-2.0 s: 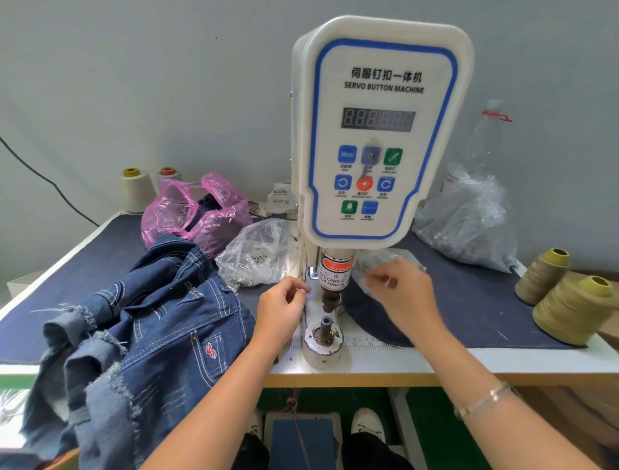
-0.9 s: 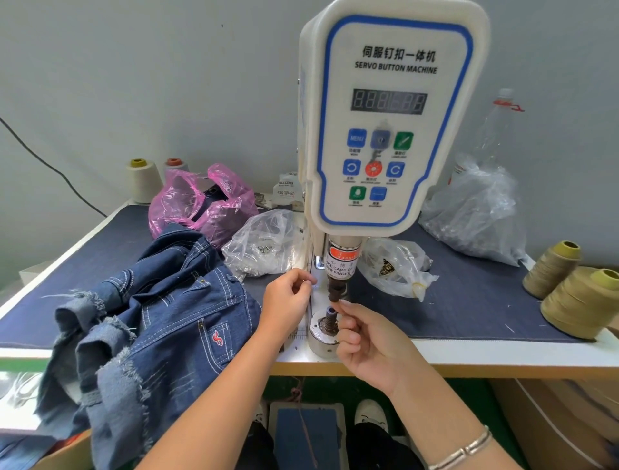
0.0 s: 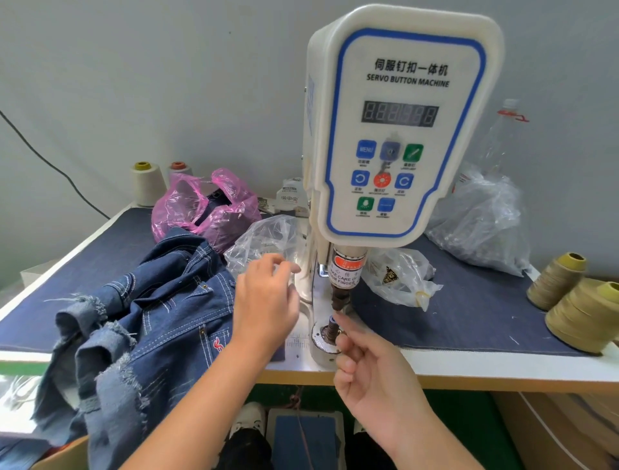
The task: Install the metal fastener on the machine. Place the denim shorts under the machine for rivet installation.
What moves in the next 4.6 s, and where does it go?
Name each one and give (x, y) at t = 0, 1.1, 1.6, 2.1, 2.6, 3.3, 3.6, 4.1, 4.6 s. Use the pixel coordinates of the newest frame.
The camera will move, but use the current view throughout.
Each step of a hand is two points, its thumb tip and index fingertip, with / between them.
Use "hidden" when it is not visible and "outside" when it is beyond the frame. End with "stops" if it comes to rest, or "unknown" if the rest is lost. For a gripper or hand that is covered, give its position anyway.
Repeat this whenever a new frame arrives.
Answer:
frayed denim shorts: (150, 339) (183, 366) (247, 367) (341, 382) (335, 385) (327, 382) (326, 381) (332, 378) (328, 369)
left hand: (289, 287)/(294, 272) (197, 291)/(224, 268) (179, 281)/(189, 282) (289, 305)/(289, 301) (309, 283)/(314, 283) (317, 324)/(306, 306) (321, 326)/(325, 308) (321, 301)/(323, 306) (328, 279)/(335, 283)
right hand: (339, 332)/(324, 321) (271, 320)/(258, 324) (348, 343)/(331, 327) (420, 325)/(467, 328) (337, 350)/(345, 343) (365, 336)/(350, 318) (362, 327)/(364, 319) (369, 327)/(356, 298) (367, 319)/(354, 315)

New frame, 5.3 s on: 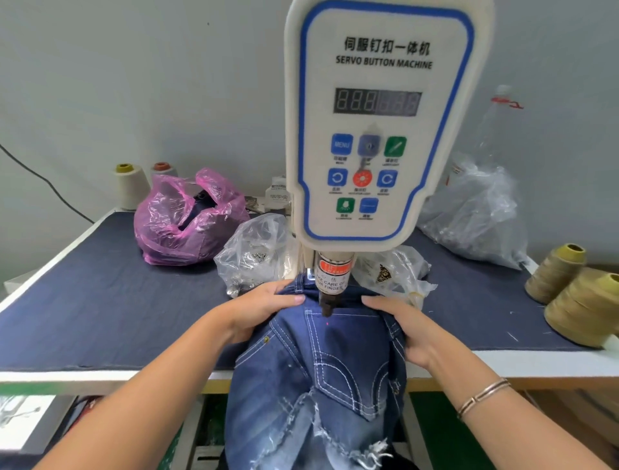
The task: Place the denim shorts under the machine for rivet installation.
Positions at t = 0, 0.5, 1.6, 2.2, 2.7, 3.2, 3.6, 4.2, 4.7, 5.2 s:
left hand: (308, 300)/(318, 289) (321, 321)/(328, 314) (312, 315)/(324, 307) (317, 318)/(329, 306) (316, 318)/(330, 304) (318, 320)/(329, 306) (317, 313)/(326, 303) (322, 304)/(323, 313) (324, 306)/(328, 307) (317, 312)/(326, 307)
right hand: (357, 305)/(348, 305) (360, 344)/(340, 326) (356, 330)/(340, 313) (372, 333)/(348, 312) (372, 330)/(349, 311) (375, 334)/(350, 311) (372, 329)/(350, 309) (360, 303)/(343, 310) (350, 313)/(338, 313) (352, 323)/(339, 319)

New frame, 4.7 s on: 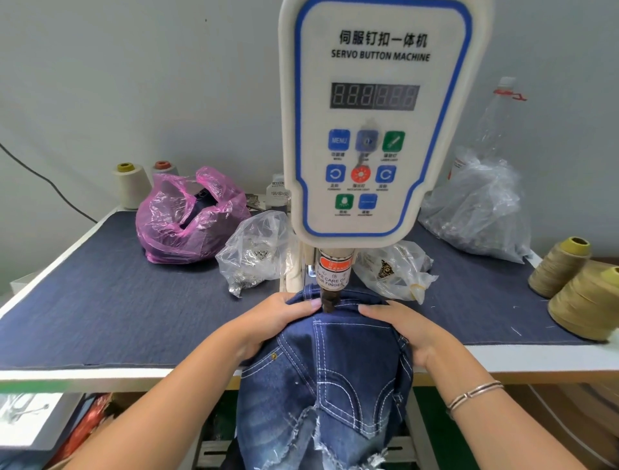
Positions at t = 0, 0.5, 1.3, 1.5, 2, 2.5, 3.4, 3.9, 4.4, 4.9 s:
frayed denim shorts: (324, 378) (322, 375) (325, 377) (324, 376) (324, 376) (324, 379) (313, 392) (250, 389) (280, 353) (199, 374)
left hand: (326, 303)/(329, 304) (319, 309)/(328, 304) (320, 313)/(326, 300) (320, 315)/(325, 301) (318, 317)/(325, 303) (319, 317)/(326, 304) (306, 324)/(287, 337) (237, 288)/(224, 286) (182, 237)/(226, 233) (222, 241)/(228, 242)
right hand: (351, 310)/(339, 310) (354, 319)/(340, 316) (357, 321)/(342, 319) (357, 321)/(343, 318) (356, 322)/(342, 318) (354, 323)/(341, 319) (330, 357)/(318, 354) (312, 423)/(303, 416) (388, 314)/(388, 278) (253, 302)/(232, 316)

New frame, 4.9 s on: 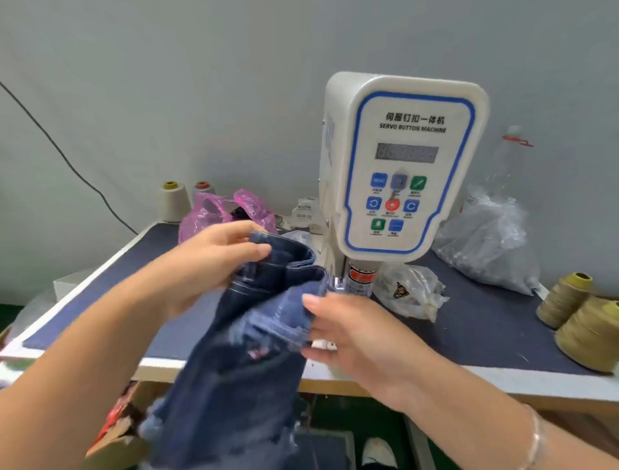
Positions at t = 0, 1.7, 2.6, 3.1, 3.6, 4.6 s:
frayed denim shorts: (247, 359) (151, 301) stops
denim shorts with paper tag: hidden hidden hidden (206, 285) (212, 301) (194, 309)

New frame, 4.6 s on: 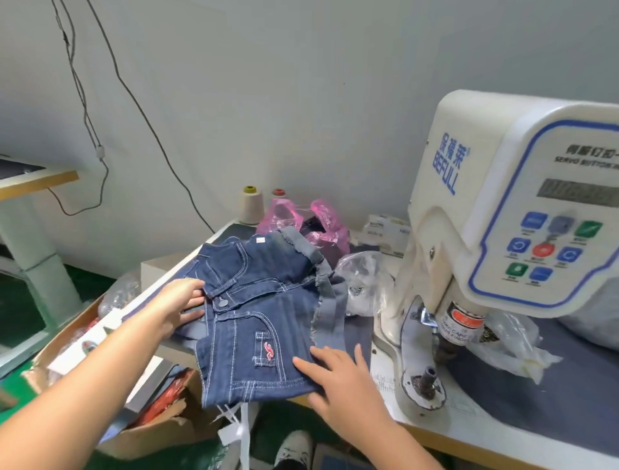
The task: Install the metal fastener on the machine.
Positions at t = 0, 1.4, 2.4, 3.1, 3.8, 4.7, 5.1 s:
denim shorts with paper tag: (266, 315) (264, 261) (227, 300) stops
small metal fastener cap: hidden hidden hidden hidden (366, 339) (435, 369) (434, 368)
left hand: (204, 287)/(208, 285) (251, 179)/(262, 157) (307, 324)/(306, 288) (302, 309)/(305, 289) (297, 307)/(303, 292) (440, 379)/(435, 370) (437, 369)/(435, 369)
right hand: (301, 397)/(290, 355) (308, 312)/(305, 316) (360, 301)/(355, 297) (364, 300)/(357, 294) (364, 342)/(358, 345) (430, 363)/(439, 385) (430, 362)/(433, 379)

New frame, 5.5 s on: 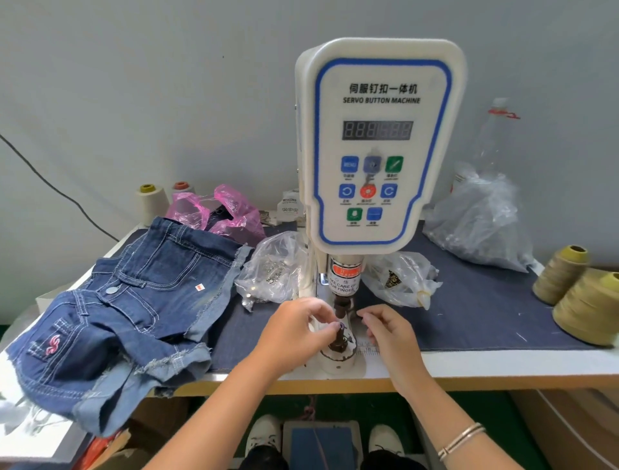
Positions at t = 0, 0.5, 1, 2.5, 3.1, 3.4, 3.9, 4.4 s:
left hand: (338, 324)/(338, 327) (339, 317)/(339, 315) (339, 318)/(340, 317) (289, 310)/(301, 307) stops
right hand: (364, 317)/(356, 314) (360, 318)/(353, 318) (360, 319)/(354, 318) (397, 278)/(395, 274) (393, 283)/(394, 277) (390, 284)/(390, 276) (390, 282)/(391, 267) (401, 281)/(397, 276)

